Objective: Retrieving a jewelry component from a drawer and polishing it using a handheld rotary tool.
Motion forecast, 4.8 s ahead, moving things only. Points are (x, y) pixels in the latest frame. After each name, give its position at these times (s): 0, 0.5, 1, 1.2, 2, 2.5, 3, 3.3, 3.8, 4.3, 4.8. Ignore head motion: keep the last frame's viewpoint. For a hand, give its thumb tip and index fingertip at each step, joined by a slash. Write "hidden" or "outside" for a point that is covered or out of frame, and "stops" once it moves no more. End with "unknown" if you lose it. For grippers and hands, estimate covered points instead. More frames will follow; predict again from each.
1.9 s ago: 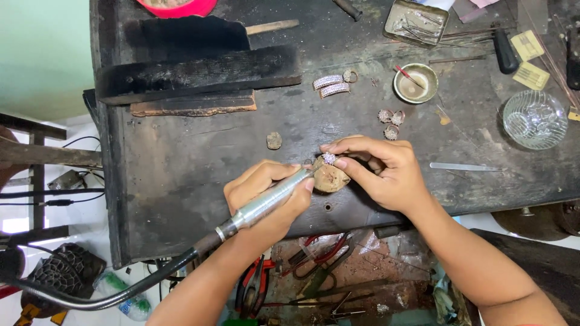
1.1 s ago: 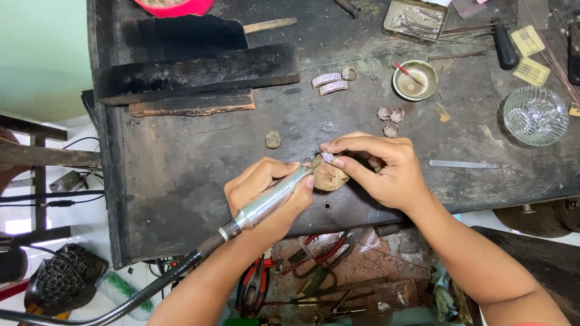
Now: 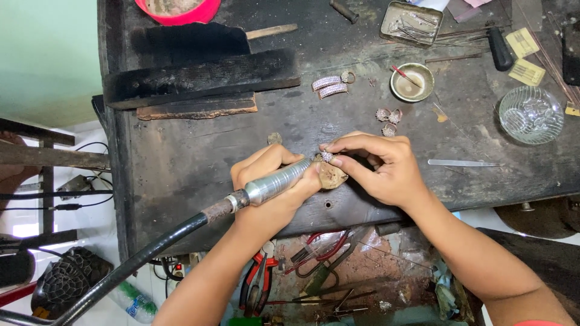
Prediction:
silver rotary tool handpiece: (276, 184) (286, 183) (284, 184) (272, 186) (257, 189) (271, 199) (270, 192) (266, 192) (266, 185) (269, 177) (276, 178)
left hand: (317, 165)/(300, 163) (321, 159)/(301, 167) (318, 157)/(299, 170) (314, 163)/(297, 169) (298, 165)/(286, 164) (308, 177)/(296, 171) (307, 171)/(295, 166) (305, 169)/(294, 160) (307, 165)/(295, 159) (311, 162)/(298, 158) (314, 156)/(303, 154)

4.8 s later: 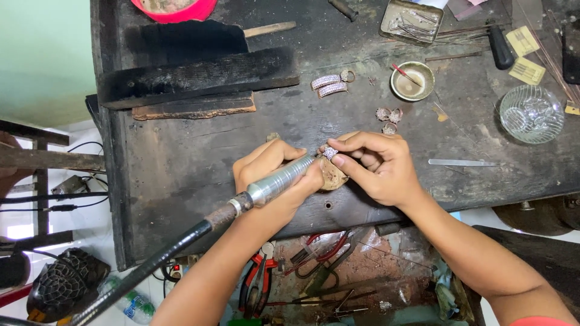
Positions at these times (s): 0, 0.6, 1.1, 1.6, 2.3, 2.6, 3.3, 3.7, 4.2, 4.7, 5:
silver rotary tool handpiece: (277, 181) (279, 179) (269, 172) (278, 182) (264, 193) (273, 201) (288, 216) (290, 215) (293, 214) (293, 211) (288, 205)
left hand: (317, 158)/(305, 156) (320, 159)/(303, 160) (317, 159)/(301, 156) (320, 159)/(305, 160) (306, 174)/(289, 153) (312, 183)/(299, 169) (315, 189)/(307, 179) (316, 189)/(308, 179) (316, 187)/(309, 179) (315, 189)/(309, 175) (317, 183)/(310, 173)
right hand: (334, 159)/(333, 150) (333, 159)/(333, 151) (333, 159)/(334, 151) (335, 159)/(334, 151) (342, 150)/(336, 137) (330, 156)/(324, 136) (329, 159)/(329, 148) (325, 159)/(326, 150) (326, 160)/(330, 153) (328, 160)/(333, 159) (328, 160)/(333, 157)

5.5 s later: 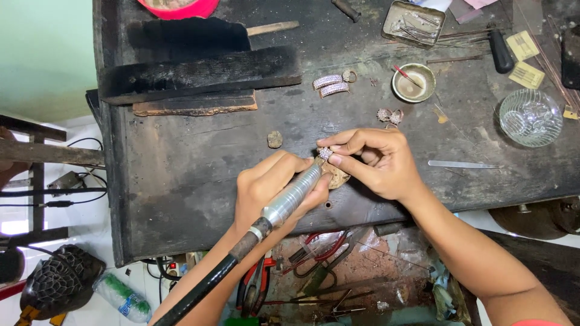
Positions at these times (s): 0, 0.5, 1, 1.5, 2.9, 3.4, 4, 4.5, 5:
silver rotary tool handpiece: (291, 196) (303, 213) (296, 208) (275, 206) (290, 212) (290, 211) (291, 211) (296, 212) (306, 217)
left hand: (321, 173)/(311, 170) (327, 185)/(318, 180) (322, 181)/(316, 173) (311, 188)/(297, 179) (320, 184)/(306, 183) (322, 186)/(306, 183) (320, 184)/(307, 183) (320, 184)/(311, 181) (325, 186)/(317, 183)
right hand: (331, 159)/(335, 157) (332, 158)/(336, 157) (332, 157)/(332, 150) (332, 153)/(327, 147) (326, 162)/(331, 157) (328, 161)/(333, 155) (327, 162)/(333, 158) stops

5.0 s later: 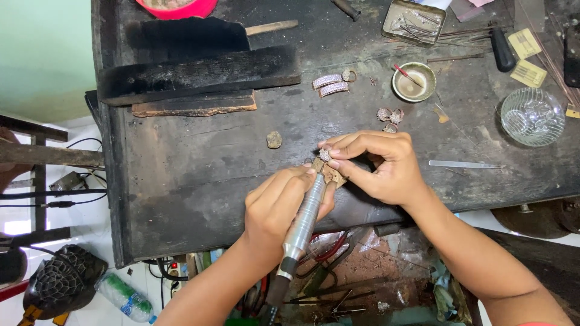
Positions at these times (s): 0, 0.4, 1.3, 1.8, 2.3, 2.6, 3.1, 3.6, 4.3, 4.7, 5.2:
silver rotary tool handpiece: (304, 216) (296, 209) (283, 213) (272, 204) (277, 206) (277, 208) (279, 207) (284, 210) (289, 216) (289, 214) (274, 196)
left hand: (324, 185)/(316, 182) (324, 186)/(311, 179) (318, 186)/(307, 180) (309, 182)/(296, 176) (312, 184)/(295, 180) (313, 186)/(298, 182) (312, 181)/(298, 182) (314, 184)/(303, 182) (320, 187)/(306, 184) (322, 186)/(306, 182) (307, 179)/(300, 174)
right hand: (326, 162)/(332, 160) (327, 162)/(333, 161) (329, 161)/(334, 159) (328, 160)/(327, 148) stops

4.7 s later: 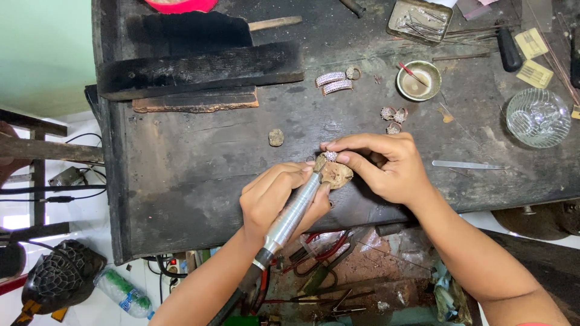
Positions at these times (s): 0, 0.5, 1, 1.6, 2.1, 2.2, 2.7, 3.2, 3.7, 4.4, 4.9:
silver rotary tool handpiece: (292, 212) (276, 194) (279, 187) (301, 212) (305, 212) (310, 219) (309, 215) (268, 196) (286, 212) (281, 200) (284, 200)
left hand: (325, 184)/(310, 180) (310, 177)/(303, 172) (319, 166)/(308, 168) (323, 178)/(317, 180) (328, 175)/(319, 181) (331, 180)/(320, 184) (332, 180)/(322, 183) (314, 177)/(301, 169) (319, 187)/(308, 179) (318, 181)/(302, 174) (320, 177)/(305, 175)
right hand: (333, 151)/(326, 150) (333, 152)/(328, 148) (333, 153)/(328, 148) (333, 152)/(329, 149) (332, 152)/(328, 150) (334, 154)/(328, 151) (335, 154)/(330, 150) (336, 150)/(329, 142) (338, 156)/(333, 140) (335, 159)/(338, 151) (336, 159)/(339, 155)

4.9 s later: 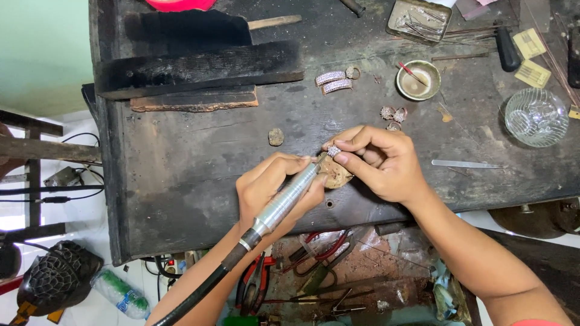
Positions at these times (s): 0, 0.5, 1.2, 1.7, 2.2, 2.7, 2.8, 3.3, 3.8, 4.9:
silver rotary tool handpiece: (285, 198) (302, 207) (273, 187) (296, 210) (285, 198) (283, 204) (282, 201) (286, 207) (294, 213) (307, 209)
left hand: (321, 175)/(306, 173) (323, 177)/(318, 175) (317, 171)/(304, 163) (325, 177)/(317, 174) (320, 176)/(311, 169) (323, 183)/(310, 172) (321, 183)/(307, 172) (324, 187)/(310, 178) (327, 184)/(314, 181) (329, 175)/(322, 178)
right hand: (336, 157)/(340, 154) (334, 158)/(340, 153) (336, 158)/(340, 153) (334, 159)/(337, 152) (335, 157)/(336, 145) (334, 156)/(333, 132) (336, 149)/(335, 131) (334, 155)/(328, 143) (334, 155)/(331, 148) (336, 153)/(336, 149)

